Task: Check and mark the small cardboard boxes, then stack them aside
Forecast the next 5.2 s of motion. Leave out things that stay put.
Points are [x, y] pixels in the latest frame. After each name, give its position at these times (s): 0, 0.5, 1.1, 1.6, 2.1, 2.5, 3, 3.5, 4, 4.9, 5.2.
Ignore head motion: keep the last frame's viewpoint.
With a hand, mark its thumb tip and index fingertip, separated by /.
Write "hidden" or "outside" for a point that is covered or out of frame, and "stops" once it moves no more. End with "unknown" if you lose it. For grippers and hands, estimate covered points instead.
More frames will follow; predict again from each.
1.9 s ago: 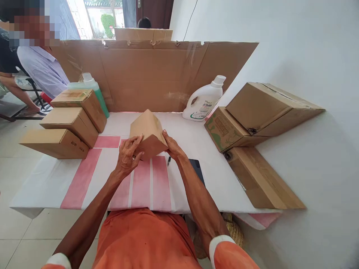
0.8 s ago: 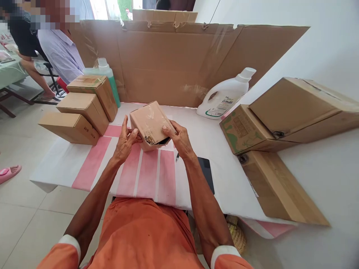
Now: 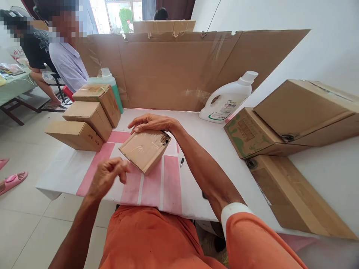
small cardboard box with torn corner: [145, 149] [138, 151] [146, 165] [148, 172] [150, 173] [149, 171] stops
black and white pen: [182, 161] [182, 161] [182, 161] [182, 161] [182, 161] [182, 161] [185, 155] [186, 155] [190, 153] [204, 175] hidden
left hand: [127, 155]/[126, 166] [137, 136]/[140, 124] [142, 145]/[137, 137] [154, 146]/[151, 139] [155, 148]/[149, 142] [153, 147]/[150, 142] [152, 145]/[150, 140] [152, 144]/[149, 138] [146, 143]/[150, 139] stops
right hand: [134, 132]/[128, 130] [154, 109]/[150, 113] [157, 142]/[151, 136] [159, 149]/[153, 139] [162, 152]/[153, 137] [184, 146]/[178, 134] [190, 152]/[185, 150] unknown

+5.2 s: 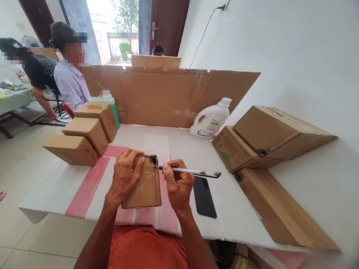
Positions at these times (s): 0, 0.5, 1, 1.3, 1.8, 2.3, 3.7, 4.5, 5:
small cardboard box with torn corner: [143, 184] [144, 183] [144, 182] [145, 184] [145, 184] [144, 184] [135, 185] [143, 180] [141, 175]
black and white pen: [187, 171] [187, 154] [175, 161] [174, 168] stops
black smartphone: [204, 197] [204, 197] [204, 197] [205, 192] [201, 192] [195, 182] [166, 197] [200, 192] [202, 192]
left hand: [142, 157]/[145, 155] [142, 157]/[144, 154] [143, 156]/[141, 153] [144, 157]/[145, 154] [143, 157]/[145, 153] [143, 158]/[145, 155] [143, 160]/[145, 155] [142, 156]/[143, 151] [127, 158]/[139, 157]
right hand: [165, 163]/[165, 172] [180, 150]/[175, 159] [169, 168]/[174, 173] [196, 196]/[211, 196] [194, 200]/[198, 197] [187, 189]/[180, 178] [185, 183]/[143, 199] [205, 186]/[206, 197] [163, 166]/[149, 173]

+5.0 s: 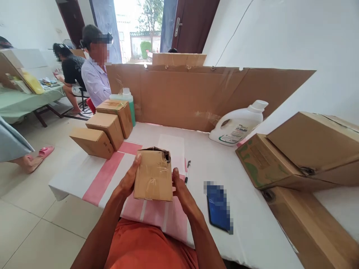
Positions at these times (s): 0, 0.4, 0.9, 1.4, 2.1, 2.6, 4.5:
small cardboard box with torn corner: [154, 175] [154, 161] [143, 176] [65, 167] [86, 149] hidden [85, 150]
oblong taped cardboard box: [317, 143] [317, 143] [317, 143] [317, 143] [317, 143] [317, 143] [152, 167]
left hand: [141, 156]/[153, 156] [117, 167]/[133, 143] [139, 174]/[134, 157] [97, 185]/[63, 180] [101, 168]/[78, 168] [161, 179]/[145, 156] [120, 165]/[129, 158]
right hand: [177, 169]/[161, 174] [180, 166]/[167, 154] [165, 172]/[157, 167] [101, 171]/[94, 164] [136, 171]/[134, 170] [349, 198]/outside [162, 195]/[180, 170]

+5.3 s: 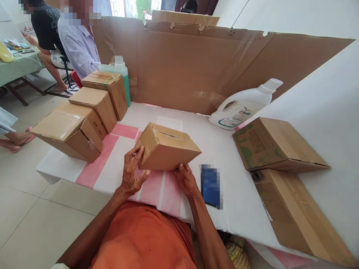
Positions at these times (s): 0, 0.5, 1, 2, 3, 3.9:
oblong taped cardboard box: [167, 148] [166, 143] [147, 146] [158, 151] [156, 160] [154, 167]
left hand: [149, 171]/[143, 148] [148, 165]/[138, 145] [128, 154]/[124, 147] [163, 189]/[158, 177] [159, 131]/[151, 129] [162, 137]/[153, 130]
right hand: [180, 163]/[178, 156] [185, 158]/[177, 154] [174, 161]/[166, 156] [191, 135]/[186, 126] [187, 128]/[178, 129] [173, 142]/[174, 126]

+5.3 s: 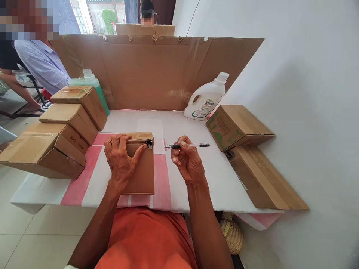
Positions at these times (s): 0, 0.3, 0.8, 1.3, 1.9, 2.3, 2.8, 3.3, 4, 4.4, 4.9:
oblong taped cardboard box: [138, 165] [137, 166] [137, 165] [137, 165] [137, 165] [137, 164] [139, 163] [138, 164] [138, 165] [132, 168] [130, 167]
black and white pen: [188, 146] [178, 156] [168, 157] [168, 156] [180, 159] [174, 137] [166, 148] [163, 153] stops
black smartphone: [194, 174] [194, 174] [194, 174] [194, 174] [194, 174] [194, 174] [194, 174] [193, 171] [191, 178] [150, 160] [147, 158]
left hand: [144, 144]/[132, 138] [146, 147]/[131, 137] [146, 147]/[131, 136] [144, 146]/[131, 136] [146, 147]/[130, 136] [146, 147]/[130, 136] [146, 145]/[131, 134] [147, 146]/[131, 134] [147, 146]/[130, 135] [134, 150]/[130, 136] [128, 148]/[131, 136]
right hand: [180, 140]/[179, 146] [165, 149]/[161, 146] [152, 147]/[151, 146] [152, 147]/[151, 147] [159, 149]/[158, 151] [168, 140]/[165, 150] [159, 155]/[164, 161] [185, 181]/[200, 176] [184, 182]/[182, 175] [171, 156]/[137, 164] [168, 151]/[134, 158]

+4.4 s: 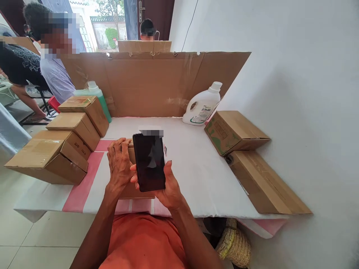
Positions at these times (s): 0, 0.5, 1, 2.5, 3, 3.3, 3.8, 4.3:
oblong taped cardboard box: [134, 172] [131, 172] hidden [137, 161] [136, 183] [133, 191] [120, 188] [92, 171]
black smartphone: [149, 161] [147, 160] [151, 165] [189, 175] stops
right hand: [169, 159]/[138, 167] [166, 155]/[135, 162] [171, 160]/[140, 167] [157, 165]/[148, 157] [170, 158]/[150, 155] [141, 163]/[135, 166] [122, 160]/[123, 164] [109, 183]/[110, 174]

